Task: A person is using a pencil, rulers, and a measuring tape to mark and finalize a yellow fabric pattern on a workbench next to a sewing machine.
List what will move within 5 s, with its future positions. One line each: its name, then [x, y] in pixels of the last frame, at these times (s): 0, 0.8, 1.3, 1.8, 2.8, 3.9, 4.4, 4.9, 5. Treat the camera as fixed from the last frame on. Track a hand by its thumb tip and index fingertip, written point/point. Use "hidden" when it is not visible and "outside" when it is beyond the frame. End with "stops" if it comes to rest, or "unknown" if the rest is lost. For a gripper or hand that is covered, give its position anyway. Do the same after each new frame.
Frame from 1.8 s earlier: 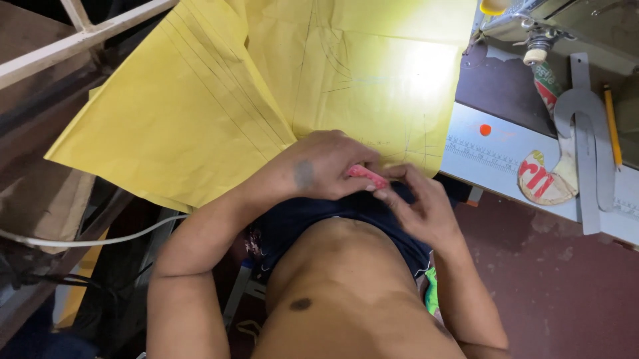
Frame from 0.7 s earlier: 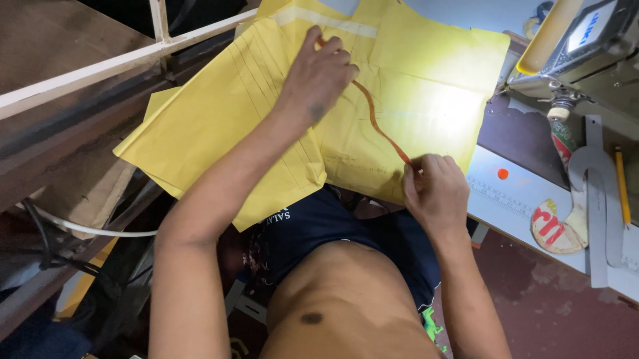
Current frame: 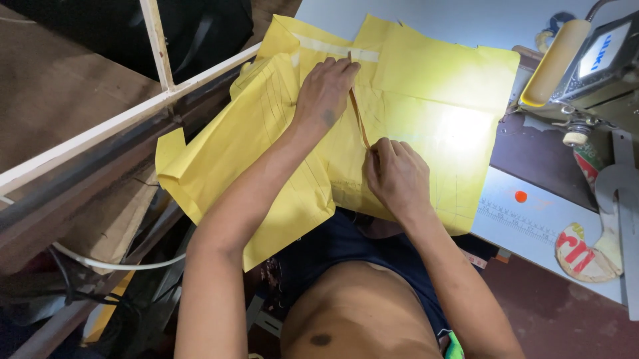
pink measuring tape: [360, 124] [365, 123] [365, 125] [367, 122] [367, 125] [370, 130] [386, 144] [395, 142] [396, 142]
left hand: [330, 86]/[352, 72] [335, 85]/[355, 65] [336, 84]/[355, 66] [342, 88]/[356, 70] [341, 86]/[354, 64] [336, 107]/[367, 83] [379, 136]/[376, 137] [371, 137]/[378, 136] [375, 140]/[381, 136]
right hand: [374, 152]/[380, 160] [377, 149]/[384, 157] [378, 148]/[385, 157] [383, 151]/[385, 153] [380, 148]/[385, 155] [385, 140]/[390, 146] [401, 150]/[401, 149] [418, 145]/[415, 145] [417, 145]/[414, 146]

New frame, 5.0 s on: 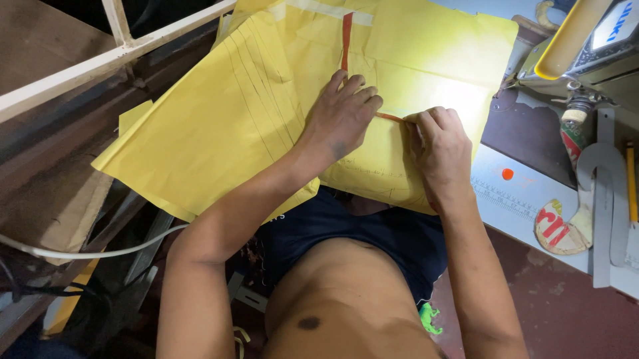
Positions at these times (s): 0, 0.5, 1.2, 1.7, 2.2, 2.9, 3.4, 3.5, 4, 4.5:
pink measuring tape: [389, 117] [406, 123] [414, 121] [416, 122] [365, 74] [346, 80] [346, 83] [346, 84] [351, 86] [360, 86]
left hand: [366, 114]/[372, 110] [385, 116]/[380, 124] [383, 114]/[378, 126] [384, 114]/[378, 126] [328, 58]/[354, 38] [320, 17]/outside [334, 50]/[348, 40] [334, 49]/[347, 38] [324, 52]/[343, 36] [322, 53]/[341, 43]
right hand: [411, 120]/[409, 122] [421, 126]/[425, 128] [455, 120]/[453, 122] [452, 126]/[444, 125] [387, 93]/[391, 94] [357, 120]/[364, 126] [358, 118]/[362, 124] [357, 118]/[362, 124] [362, 120]/[368, 126] [381, 108]/[385, 117]

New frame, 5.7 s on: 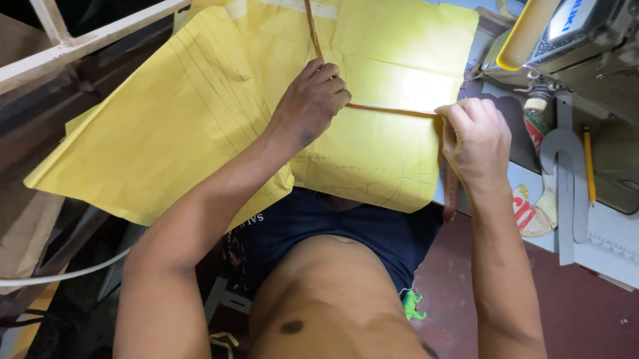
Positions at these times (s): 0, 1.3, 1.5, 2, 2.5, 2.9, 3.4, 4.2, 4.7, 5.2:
pink measuring tape: [379, 109] [378, 107] [379, 106] [379, 107] [354, 142] [341, 150] [334, 151] [330, 144] stops
yellow pencil: [590, 168] [590, 168] [590, 168] [590, 168] [590, 168] [586, 163] [535, 221] [399, 124] stops
left hand: [333, 96]/[340, 101] [336, 96]/[337, 102] [336, 96]/[339, 100] [337, 97]/[339, 101] [330, 119]/[326, 117] [316, 137]/[314, 127] [309, 138]/[309, 136] [314, 136]/[310, 133] stops
right hand: [446, 113]/[442, 115] [444, 121]/[436, 120] [444, 121]/[435, 119] [445, 122]/[435, 120] [473, 174]/[470, 165] [590, 197]/[595, 195] [481, 196]/[483, 196] [367, 117]/[358, 114] stops

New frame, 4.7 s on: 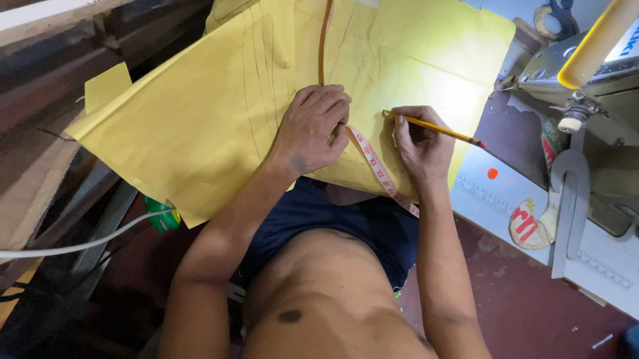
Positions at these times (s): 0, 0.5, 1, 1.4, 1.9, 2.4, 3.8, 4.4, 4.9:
left hand: [341, 127]/[339, 124] [341, 127]/[339, 124] [342, 120]/[343, 121] [345, 113]/[347, 119] stops

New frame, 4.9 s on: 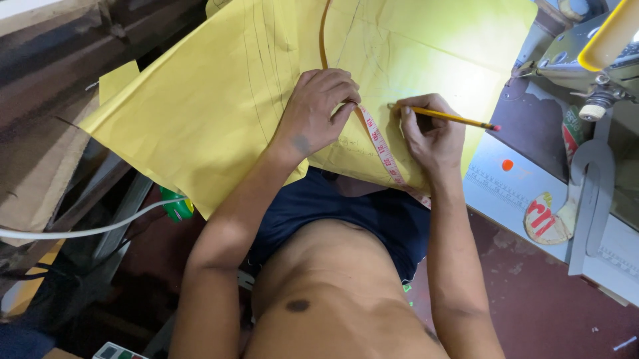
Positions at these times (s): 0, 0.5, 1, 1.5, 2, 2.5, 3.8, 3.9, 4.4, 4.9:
pink measuring tape: [368, 122] [369, 116] [377, 133] [362, 160] [353, 169] [351, 166] [351, 165] [352, 165] [352, 163] [361, 165]
yellow pencil: [445, 117] [389, 154] [432, 269] [453, 219] [428, 25] [431, 15] [432, 15] [434, 15] [442, 10] [400, 94]
left hand: [353, 104]/[353, 106] [362, 106]/[362, 104] [354, 88]/[357, 84] [351, 80]/[354, 62] [339, 97]/[349, 76] [338, 92]/[349, 73] [336, 92]/[350, 73] [335, 92]/[350, 73] [335, 91]/[350, 73] [342, 89]/[351, 70]
right hand: [408, 106]/[401, 105] [370, 137]/[381, 127] [413, 245]/[409, 242] [427, 193]/[434, 173] [404, 17]/[403, 11] [407, 9]/[397, 7] [406, 7]/[395, 13] [408, 5]/[395, 15] [417, 2]/[401, 10] [383, 99]/[380, 71]

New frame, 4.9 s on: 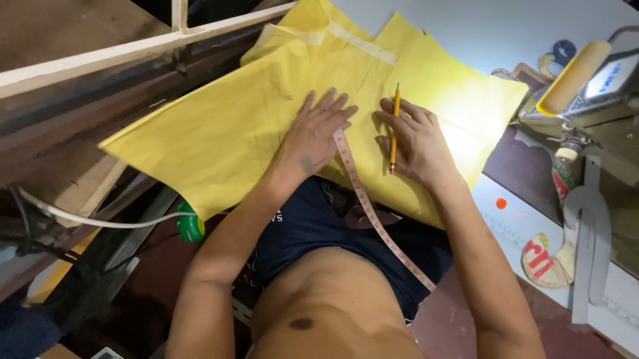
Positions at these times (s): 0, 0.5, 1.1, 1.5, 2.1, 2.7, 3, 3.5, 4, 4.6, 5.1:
yellow pattern sheet: [329, 115] [332, 118] [340, 113] [327, 95] [337, 81] [356, 86] [373, 101] [374, 101] [377, 91] [376, 75] [376, 82]
pink measuring tape: [359, 189] [335, 161] [359, 206] [381, 241] [387, 244] [396, 245] [398, 245] [383, 245] [381, 240] [381, 239] [383, 251]
yellow pencil: [394, 130] [371, 179] [402, 277] [393, 266] [399, 259] [408, 258] [409, 259] [395, 258] [394, 253] [393, 255] [407, 279]
left hand: [346, 123]/[355, 109] [325, 125]/[338, 106] [369, 143]/[378, 102] [392, 62]/[375, 25] [407, 42]/[392, 9] outside outside [380, 198]/[397, 143] [360, 238]/[356, 207] [390, 168]/[395, 132] [404, 167]/[409, 132]
right hand: [380, 134]/[378, 110] [352, 175]/[350, 153] [390, 271]/[387, 276] [384, 262]/[388, 265] [391, 253]/[394, 258] [401, 252]/[402, 256] [402, 252]/[403, 260] [388, 254]/[391, 259] [388, 249]/[392, 258] [383, 250]/[388, 257] [393, 271]/[397, 281]

